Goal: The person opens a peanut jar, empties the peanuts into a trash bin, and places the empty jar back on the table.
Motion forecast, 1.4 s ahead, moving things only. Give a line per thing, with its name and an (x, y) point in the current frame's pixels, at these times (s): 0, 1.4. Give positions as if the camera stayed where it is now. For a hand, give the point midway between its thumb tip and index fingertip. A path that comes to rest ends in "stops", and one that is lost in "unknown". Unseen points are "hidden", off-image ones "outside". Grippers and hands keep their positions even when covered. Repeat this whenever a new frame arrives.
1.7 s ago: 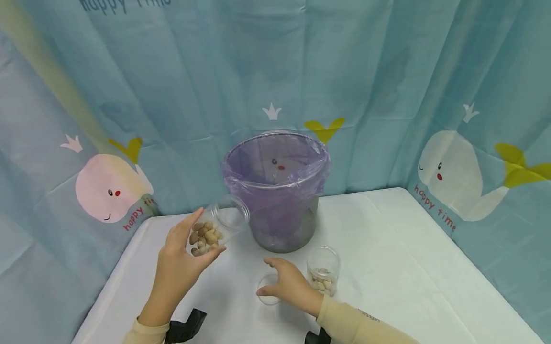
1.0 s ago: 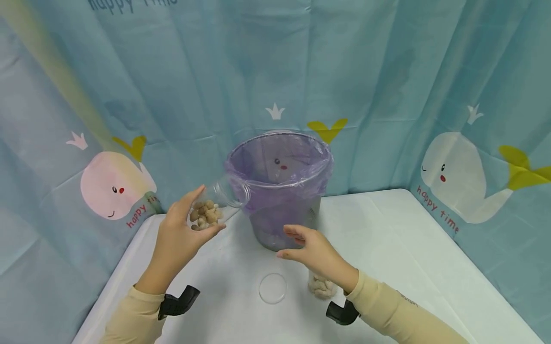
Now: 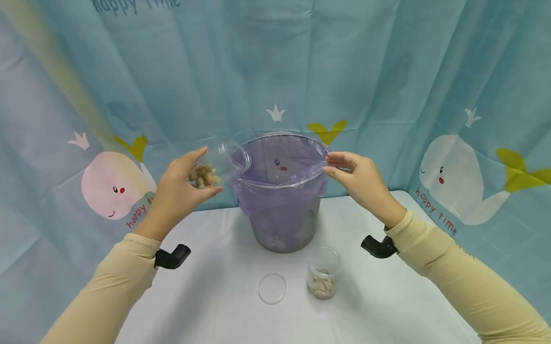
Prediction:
clear plastic peanut jar: (220, 165) (230, 141)
left hand: (206, 170) (217, 143)
right hand: (321, 163) (323, 129)

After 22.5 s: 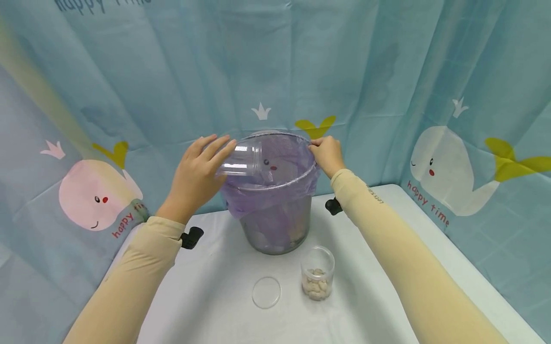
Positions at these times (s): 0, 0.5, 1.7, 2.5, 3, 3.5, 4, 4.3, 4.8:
clear plastic peanut jar: hidden (231, 163) (204, 187) (197, 216) (197, 236) (202, 245) (208, 251) (213, 257) (218, 267)

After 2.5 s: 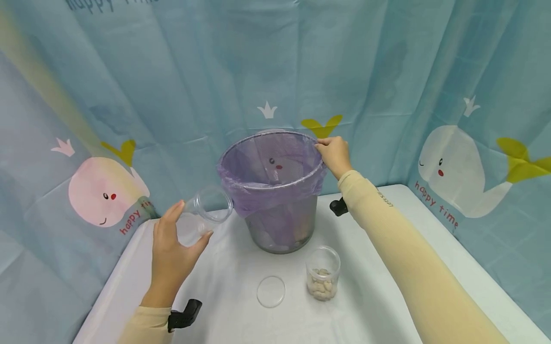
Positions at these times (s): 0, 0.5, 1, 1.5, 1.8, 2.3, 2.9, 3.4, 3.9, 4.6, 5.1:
clear plastic peanut jar: (203, 214) (202, 234) (208, 243) (214, 249) (218, 256) (223, 265) (226, 272) (227, 276) stops
left hand: (187, 222) (193, 238) (199, 251) (206, 258) (213, 264) (219, 275) (220, 283) (222, 286) stops

